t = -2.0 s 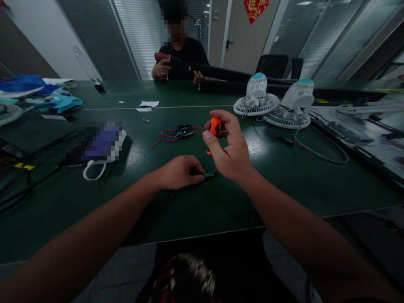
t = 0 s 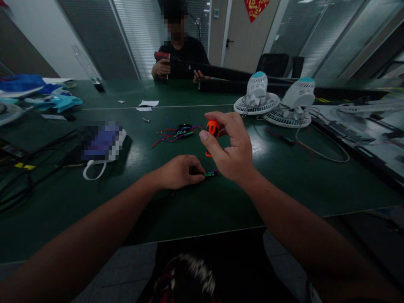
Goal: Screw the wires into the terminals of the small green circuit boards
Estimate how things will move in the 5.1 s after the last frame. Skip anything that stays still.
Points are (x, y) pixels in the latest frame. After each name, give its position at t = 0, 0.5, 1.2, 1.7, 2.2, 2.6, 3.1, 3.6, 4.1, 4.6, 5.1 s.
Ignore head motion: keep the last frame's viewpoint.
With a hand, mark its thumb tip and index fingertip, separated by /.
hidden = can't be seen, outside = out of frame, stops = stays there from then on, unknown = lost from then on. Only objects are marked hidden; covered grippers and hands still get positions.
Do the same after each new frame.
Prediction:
right hand: (205, 134)/(204, 118) (202, 135)/(204, 120) (204, 134)/(204, 118) (203, 139)/(204, 117) (205, 136)/(206, 117) (204, 136)/(206, 117) (204, 137)/(207, 115) (204, 138)/(207, 114) (204, 140)/(207, 113) (202, 141)/(208, 111) (201, 141)/(208, 110)

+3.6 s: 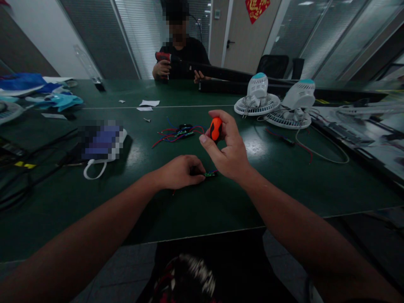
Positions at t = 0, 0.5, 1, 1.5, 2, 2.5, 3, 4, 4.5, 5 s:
right hand: (205, 139)/(208, 115) (204, 140)/(209, 114) (203, 141)/(209, 111) (202, 142)/(210, 110) (202, 143)/(210, 109) (202, 144)/(210, 109) (204, 137)/(206, 112) (213, 132)/(210, 116) (213, 133)/(212, 117) (206, 134)/(211, 118)

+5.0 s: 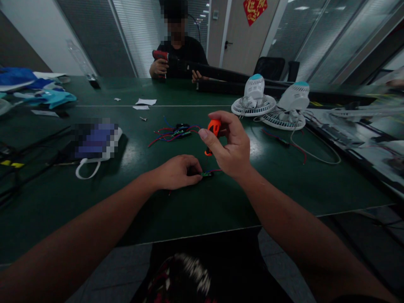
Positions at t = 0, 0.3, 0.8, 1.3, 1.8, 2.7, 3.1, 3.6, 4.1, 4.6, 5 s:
right hand: (203, 134)/(208, 118) (201, 136)/(206, 116) (202, 135)/(208, 115) (201, 136)/(208, 114) (201, 137)/(208, 114) (200, 141)/(208, 111) (199, 143)/(207, 110) (198, 145)/(207, 108) stops

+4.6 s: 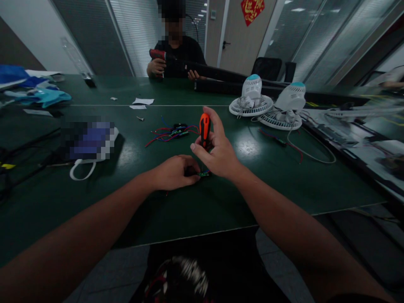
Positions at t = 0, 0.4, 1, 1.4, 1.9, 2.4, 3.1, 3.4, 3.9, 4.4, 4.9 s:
orange and black screwdriver: (205, 133) (204, 134) (206, 133) (205, 133) (204, 133) (204, 132) (203, 132) (211, 132) (213, 138) (214, 138) (215, 132)
small green circuit board with wires: (205, 174) (205, 174) (204, 174) (204, 174) (204, 175) (205, 174) (205, 174) (205, 174) (205, 174) (205, 172) (195, 157)
left hand: (198, 179)/(198, 177) (198, 179)/(199, 177) (198, 179)/(198, 177) (198, 179)/(198, 177) (198, 180)/(198, 178) (198, 180)/(198, 178) (198, 178)/(197, 176) (198, 178)/(197, 176) (198, 178)/(197, 178) (198, 174)/(197, 174) (189, 159)/(189, 157)
right hand: (195, 146)/(203, 109) (194, 148)/(203, 108) (196, 147)/(205, 108) (195, 147)/(205, 108) (195, 148)/(204, 109) (194, 147)/(204, 109) (196, 138)/(200, 114) (204, 136)/(209, 116) (208, 130)/(213, 115) (210, 130)/(212, 116) (210, 128)/(218, 113)

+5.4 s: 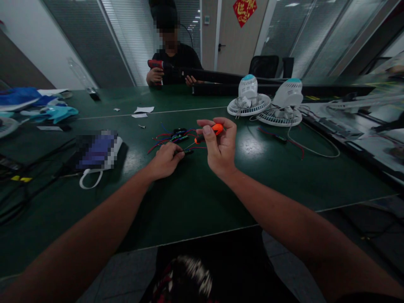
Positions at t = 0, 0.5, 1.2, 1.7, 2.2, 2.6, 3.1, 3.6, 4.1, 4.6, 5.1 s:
orange and black screwdriver: (208, 135) (216, 133) (214, 136) (212, 137) (204, 134) (203, 135) (202, 137) (198, 143) (205, 141) (221, 128) (268, 106)
small green circuit board with wires: (188, 151) (184, 137) (180, 141) (182, 139) (184, 137) (184, 138) (184, 138) (188, 141) (193, 144) (193, 144) (191, 141)
left hand: (183, 153)/(182, 155) (180, 139)/(178, 147) (184, 144)/(181, 139) (181, 136)/(181, 134) (178, 138)/(180, 141) stops
right hand: (207, 130)/(214, 122) (216, 123)/(225, 118) (213, 125)/(219, 121) (210, 127)/(219, 123) (201, 132)/(203, 126) (200, 133)/(201, 128) (199, 135)/(199, 131) (194, 143)/(191, 142) (199, 141)/(199, 136) (218, 126)/(219, 123) (272, 93)/(275, 87)

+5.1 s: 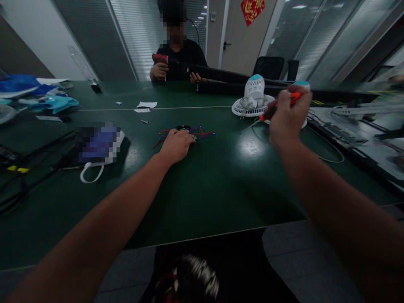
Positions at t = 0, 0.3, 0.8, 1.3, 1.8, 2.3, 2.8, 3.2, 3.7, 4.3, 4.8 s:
orange and black screwdriver: (276, 108) (283, 121) (261, 138) (226, 131) (232, 119) (223, 126) (217, 133) (214, 135) (214, 135) (206, 138) (209, 135)
small green circuit board with wires: (285, 141) (285, 141) (246, 153) (216, 163) (220, 166) (202, 169) stops
left hand: (189, 143)/(196, 144) (191, 139)/(197, 138) (214, 162)/(215, 161) (198, 163)/(201, 157) (213, 166)/(215, 163) (199, 173)/(198, 171) stops
right hand: (282, 94)/(286, 88) (276, 120)/(279, 123) (252, 140)/(253, 140) (215, 139)/(226, 141) (248, 88)/(231, 103) (226, 101)/(218, 114) (220, 108)/(211, 124) (219, 113)/(210, 125) (218, 112)/(210, 125) (204, 115)/(201, 119) (213, 117)/(200, 116)

